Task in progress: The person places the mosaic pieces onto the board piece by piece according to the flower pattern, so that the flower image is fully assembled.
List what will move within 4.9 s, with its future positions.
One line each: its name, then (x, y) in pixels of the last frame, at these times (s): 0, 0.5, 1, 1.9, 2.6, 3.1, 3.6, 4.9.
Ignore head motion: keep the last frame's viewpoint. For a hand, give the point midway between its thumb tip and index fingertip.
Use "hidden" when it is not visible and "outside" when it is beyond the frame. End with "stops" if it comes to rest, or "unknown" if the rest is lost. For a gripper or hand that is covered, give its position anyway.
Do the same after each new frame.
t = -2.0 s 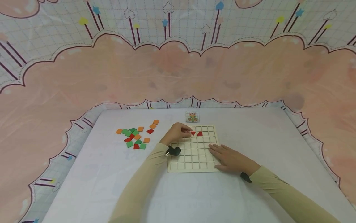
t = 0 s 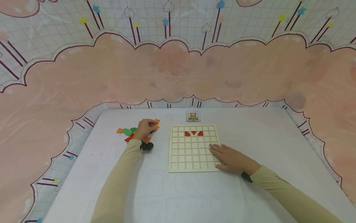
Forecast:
orange square tile: (156, 127) (160, 130) (160, 129) (164, 131) stops
left hand: (153, 126) (157, 129) (156, 130) (160, 131) stops

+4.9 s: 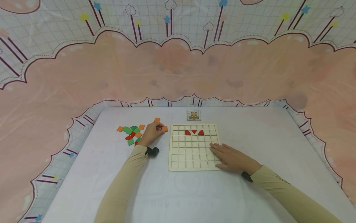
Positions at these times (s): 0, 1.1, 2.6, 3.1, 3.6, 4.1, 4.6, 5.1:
orange square tile: (165, 129) (165, 129) (166, 128) (173, 127) (180, 132) (187, 137) stops
left hand: (161, 129) (161, 129) (162, 129) (169, 128) (177, 133) (183, 137) stops

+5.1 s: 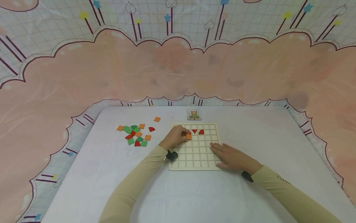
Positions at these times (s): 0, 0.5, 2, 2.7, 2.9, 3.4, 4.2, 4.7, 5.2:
left hand: (186, 137) (185, 138) (161, 117) (154, 118) (154, 119) (154, 121) stops

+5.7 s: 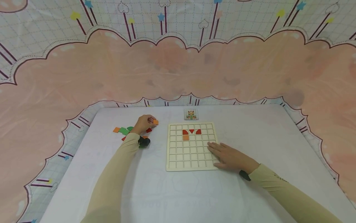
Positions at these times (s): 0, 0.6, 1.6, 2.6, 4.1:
orange square tile: (155, 122) (156, 123) (177, 127) (190, 135) (192, 137)
left hand: (152, 123) (153, 124) (173, 128) (187, 136) (188, 137)

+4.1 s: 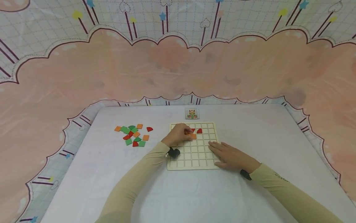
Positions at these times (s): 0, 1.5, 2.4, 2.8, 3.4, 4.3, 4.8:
left hand: (189, 136) (144, 132) (144, 136) stops

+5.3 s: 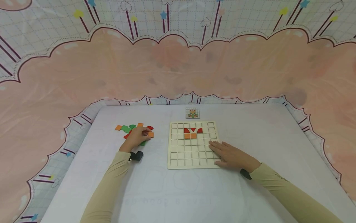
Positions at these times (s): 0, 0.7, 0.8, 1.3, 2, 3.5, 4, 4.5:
orange square tile: (151, 134) (153, 128) (154, 127) (168, 126) (188, 129) (200, 135) stops
left hand: (147, 135) (149, 130) (151, 128) (164, 127) (184, 130) (197, 136) stops

